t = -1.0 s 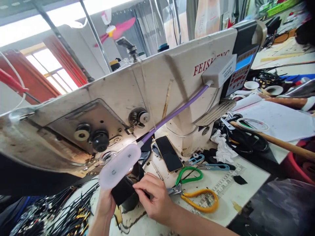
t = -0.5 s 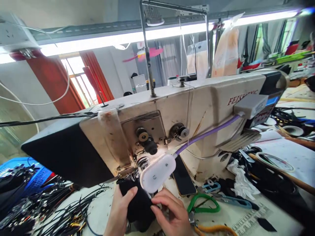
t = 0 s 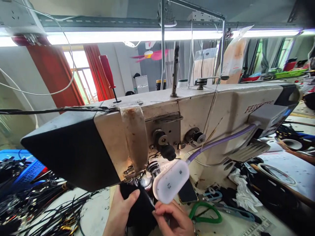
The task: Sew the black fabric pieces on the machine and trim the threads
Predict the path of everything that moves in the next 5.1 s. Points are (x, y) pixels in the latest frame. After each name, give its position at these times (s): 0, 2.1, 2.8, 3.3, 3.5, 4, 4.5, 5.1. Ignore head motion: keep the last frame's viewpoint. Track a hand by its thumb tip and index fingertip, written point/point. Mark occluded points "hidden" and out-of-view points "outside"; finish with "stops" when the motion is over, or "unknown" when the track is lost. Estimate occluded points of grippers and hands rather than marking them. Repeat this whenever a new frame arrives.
black fabric piece with metal trim: (139, 211) (147, 206) (137, 212) (139, 206) stops
right hand: (157, 210)/(157, 216) (157, 191)/(161, 178) (154, 197)/(142, 193) (155, 192)/(143, 184) (155, 192)/(143, 183) (153, 197)/(145, 191) (151, 196)/(145, 195) (152, 203)/(151, 200)

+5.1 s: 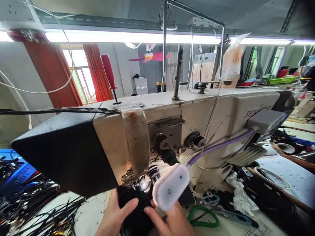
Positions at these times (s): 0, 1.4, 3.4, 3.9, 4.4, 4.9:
black fabric piece with metal trim: (135, 212) (131, 209) (135, 203) (134, 213) (133, 223) (132, 222)
left hand: (133, 192)/(125, 176) (138, 197)/(137, 187) (135, 189)/(135, 189) unknown
right hand: (151, 209)/(149, 206) (143, 206)/(138, 204) unknown

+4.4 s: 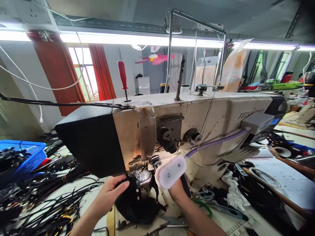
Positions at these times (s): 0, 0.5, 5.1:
black fabric piece with metal trim: (135, 205) (134, 204) (137, 196)
left hand: (130, 180)/(132, 185) (136, 182)/(132, 194) (135, 175)/(134, 169)
right hand: (159, 167)/(156, 166) (147, 203)/(153, 214) (151, 193)/(149, 197)

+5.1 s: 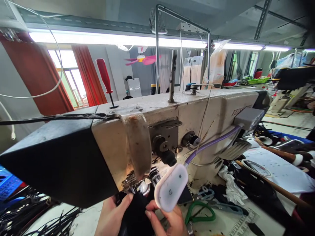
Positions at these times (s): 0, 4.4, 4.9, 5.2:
black fabric piece with metal trim: (136, 215) hidden outside outside
right hand: (151, 208)/(149, 213) (145, 171)/(144, 172) outside unknown

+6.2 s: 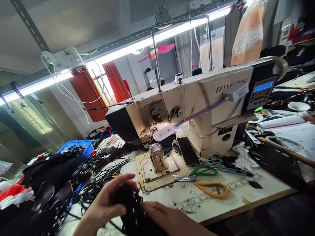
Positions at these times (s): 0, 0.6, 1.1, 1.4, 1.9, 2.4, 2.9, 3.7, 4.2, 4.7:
black fabric piece with metal trim: (134, 211) (144, 222) (165, 227) (162, 232) (164, 235) outside outside outside (169, 235) (167, 231)
scissors with green and yellow handles: (199, 179) (199, 179) (199, 179) (199, 179) (205, 229) outside outside outside outside (201, 232)
left hand: (124, 207)/(132, 179) (131, 196)/(129, 185) (157, 201)/(152, 200) (159, 211)/(158, 208) (163, 218)/(160, 221) (162, 218)/(160, 222) (162, 216)/(161, 219) (165, 219)/(164, 221) (166, 218)/(165, 220) (163, 208)/(165, 214)
right hand: outside/(134, 203) outside/(140, 202) (210, 188)/(196, 178) (217, 184)/(200, 174) outside/(202, 225) outside outside outside outside outside/(205, 232)

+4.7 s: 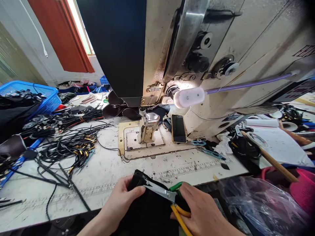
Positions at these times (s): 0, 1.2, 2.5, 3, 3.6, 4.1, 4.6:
black fabric piece with metal trim: (150, 206) (144, 204) (146, 199) (145, 199) (147, 200) stops
scissors with green and yellow handles: (176, 199) (176, 168) (186, 168) (186, 169) (184, 173) (180, 175) (180, 175)
left hand: (150, 186)/(148, 188) (138, 195)/(139, 191) (149, 181)/(147, 181) (150, 183)/(144, 180) (144, 187)/(141, 176) (143, 186)/(141, 176) (146, 187)/(144, 178)
right hand: (170, 210)/(180, 200) (165, 185)/(166, 173) (185, 164)/(190, 164) (193, 167)/(192, 168) (191, 175)/(190, 173) (191, 175)/(187, 173) (190, 176)/(186, 174)

